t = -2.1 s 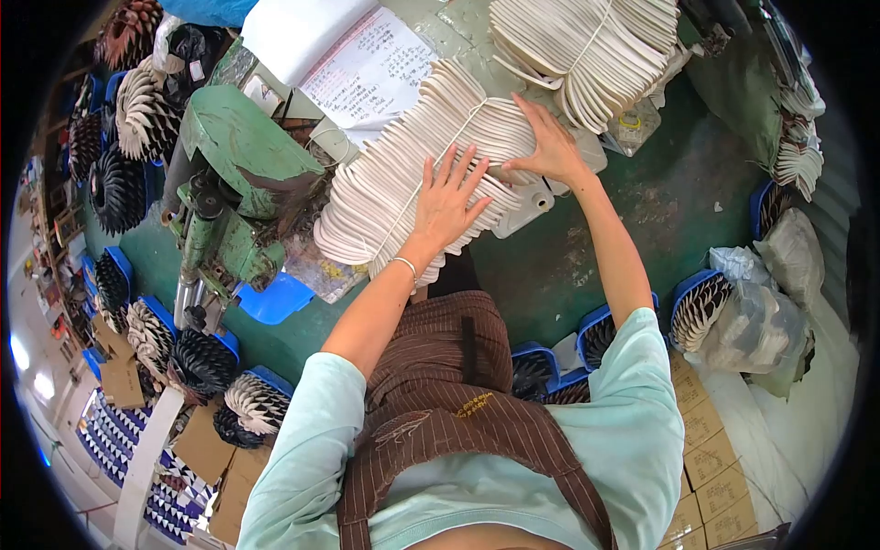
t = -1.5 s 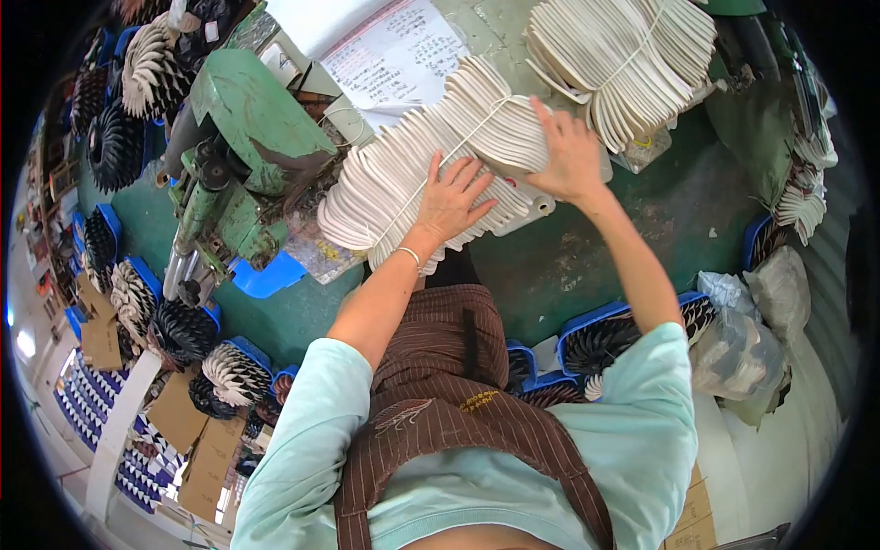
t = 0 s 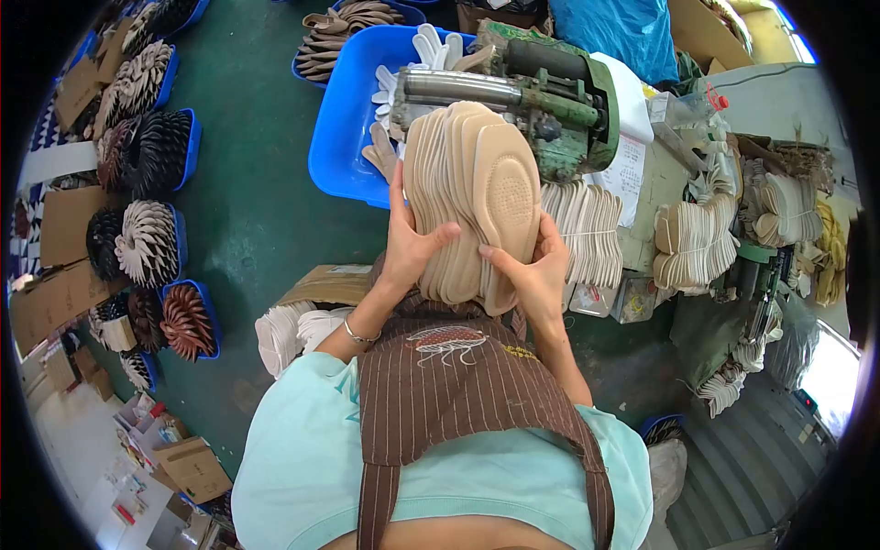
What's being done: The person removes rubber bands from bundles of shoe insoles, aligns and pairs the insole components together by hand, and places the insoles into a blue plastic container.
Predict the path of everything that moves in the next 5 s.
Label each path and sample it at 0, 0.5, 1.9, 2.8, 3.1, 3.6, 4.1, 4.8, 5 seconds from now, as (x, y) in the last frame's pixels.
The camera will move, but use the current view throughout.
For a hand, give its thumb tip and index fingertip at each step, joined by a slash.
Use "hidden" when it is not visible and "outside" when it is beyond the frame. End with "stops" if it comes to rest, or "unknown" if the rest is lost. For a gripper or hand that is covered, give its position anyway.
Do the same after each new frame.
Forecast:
loose stack of beige insoles: (470, 203) (360, 183) (318, 147) (347, 152) (342, 152) (331, 159) (341, 166) (437, 194) (486, 226)
beige insole: (506, 199) (432, 188) (436, 67) hidden hidden hidden hidden hidden hidden
beige insole: hidden hidden (452, 153) (418, 57) hidden hidden hidden hidden hidden
beige insole: hidden hidden hidden (351, 140) (392, 133) (449, 132) (432, 83) hidden hidden
left hand: (462, 224)/(413, 164) (380, 214)/(313, 164) (316, 149)/(296, 128) (351, 161)/(311, 136) (355, 165)/(326, 138) (317, 160)/(335, 149) (350, 177)/(344, 155) (381, 167)/(416, 156) (436, 170)/(467, 166)
right hand: (487, 247)/(512, 207) (406, 226)/(425, 205) (449, 174)/(470, 156) (357, 171)/(387, 149) (382, 173)/(412, 153) (443, 158)/(454, 146) (403, 152)/(401, 149) (433, 233)/(461, 181) (498, 279)/(531, 218)

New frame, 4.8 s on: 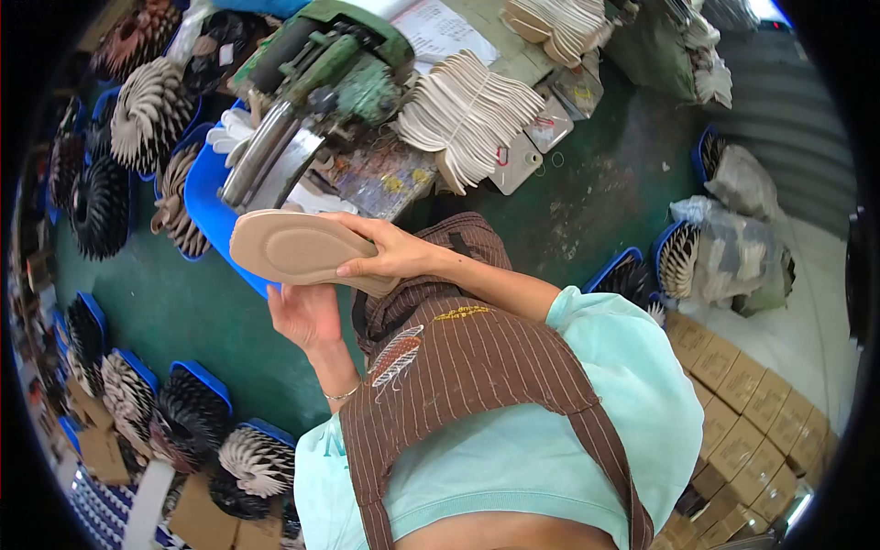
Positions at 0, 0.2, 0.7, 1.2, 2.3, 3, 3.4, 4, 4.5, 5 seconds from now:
tied bundle of cream insoles: (467, 113) (467, 113) (467, 113) (467, 113) (471, 103) (476, 97) (470, 94) (463, 118) (460, 117) (459, 127)
loose stack of beige insoles: (314, 250) (367, 222) (542, 152) (601, 80) (516, 56) hidden hidden hidden hidden hidden
white elastic band: (465, 113) (465, 113) (465, 113) (465, 113) (481, 87) (481, 51) (514, 75) (511, 69) stops
left hand: (266, 286)/(279, 242) (288, 245)/(309, 204) (489, 121)/(479, 113) (588, 122)/(579, 58) (494, 86)/(484, 80) (494, 21)/(489, 26) (546, 68)/(538, 67) (505, 48)/(501, 40) (506, 107)/(512, 83) (501, 107)/(514, 82)
right hand: (342, 277)/(319, 217) (420, 244)/(388, 173) (584, 168)/(548, 116) (606, 100)/(584, 76) (522, 77)/(531, 54) (517, 78)/(512, 60) (512, 76)/(511, 64) (518, 76)/(515, 59) (521, 80)/(514, 58) (532, 85)/(523, 68)

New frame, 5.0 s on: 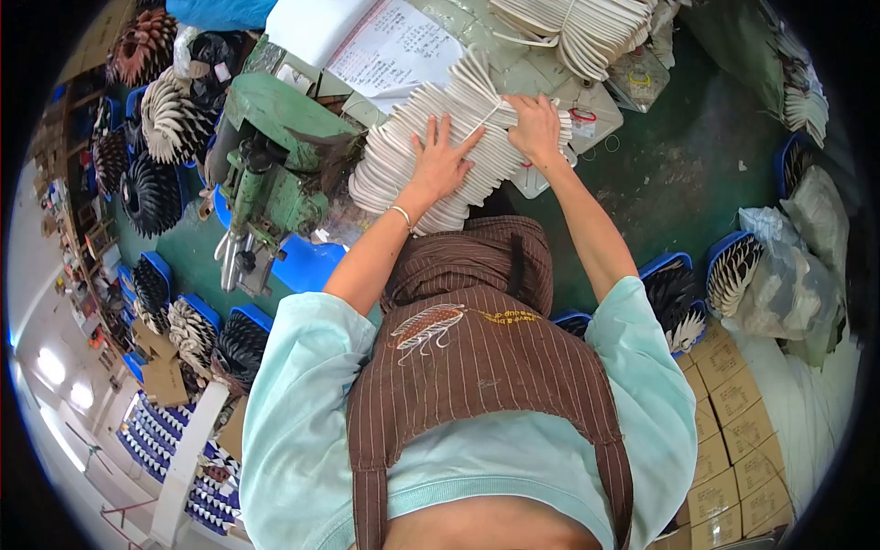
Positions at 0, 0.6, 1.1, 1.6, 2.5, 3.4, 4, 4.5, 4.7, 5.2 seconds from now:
tied bundle of cream insoles: (454, 148) (441, 141) (448, 152) (489, 158) hidden hidden hidden hidden hidden hidden
second tied bundle of cream insoles: (575, 27) (575, 27) (575, 27) (575, 27) (575, 27) outside (488, 97) (388, 175) stops
white elastic band: (480, 125) (480, 125) (490, 149) (502, 181) hidden hidden hidden hidden hidden hidden
left hand: (469, 162)/(485, 128) (454, 182)/(463, 147) (397, 219)/(370, 215) (399, 237)/(381, 180) (428, 262)/(387, 198) (394, 272)/(372, 245) (354, 321)/(346, 312) (268, 314)/(256, 304) (252, 274)/(231, 259) (241, 227)/(242, 223)
right hand: (519, 123)/(507, 98) (486, 108)/(479, 83) (469, 116)/(485, 81) (565, 167)/(552, 163) unknown

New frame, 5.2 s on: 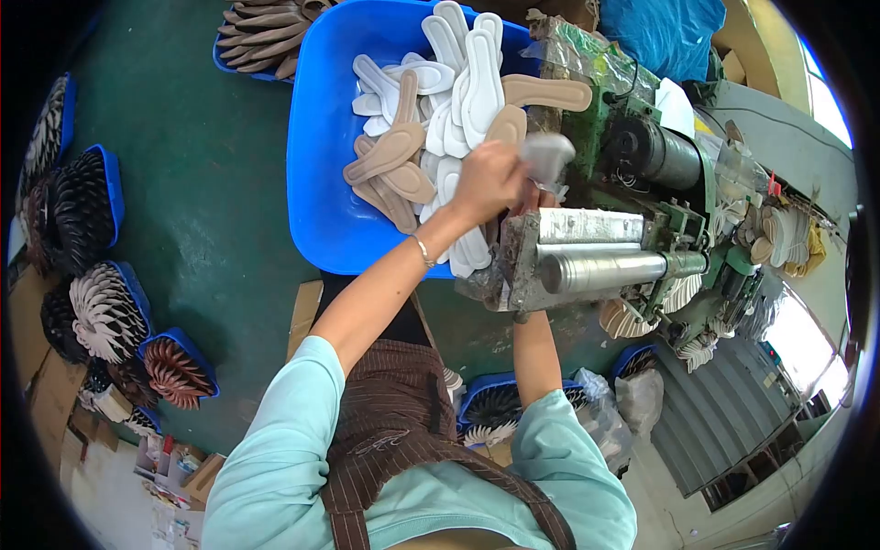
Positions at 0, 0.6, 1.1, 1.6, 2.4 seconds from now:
blue plastic basin of insoles: (410, 137) (394, 124) (396, 136) (371, 133) (184, 251)
tan insole: (546, 92) (546, 92) (546, 92) (485, 80) hidden
left hand: (530, 167)/(528, 161) (308, 125)/(288, 102) (303, 141)/(300, 133) (271, 170)/(277, 158) (179, 383)/(174, 364)
right hand: (527, 209)/(534, 185) (447, 165)/(478, 155) (450, 148)/(476, 150) (454, 111)/(469, 108) (378, 321)/(376, 312)

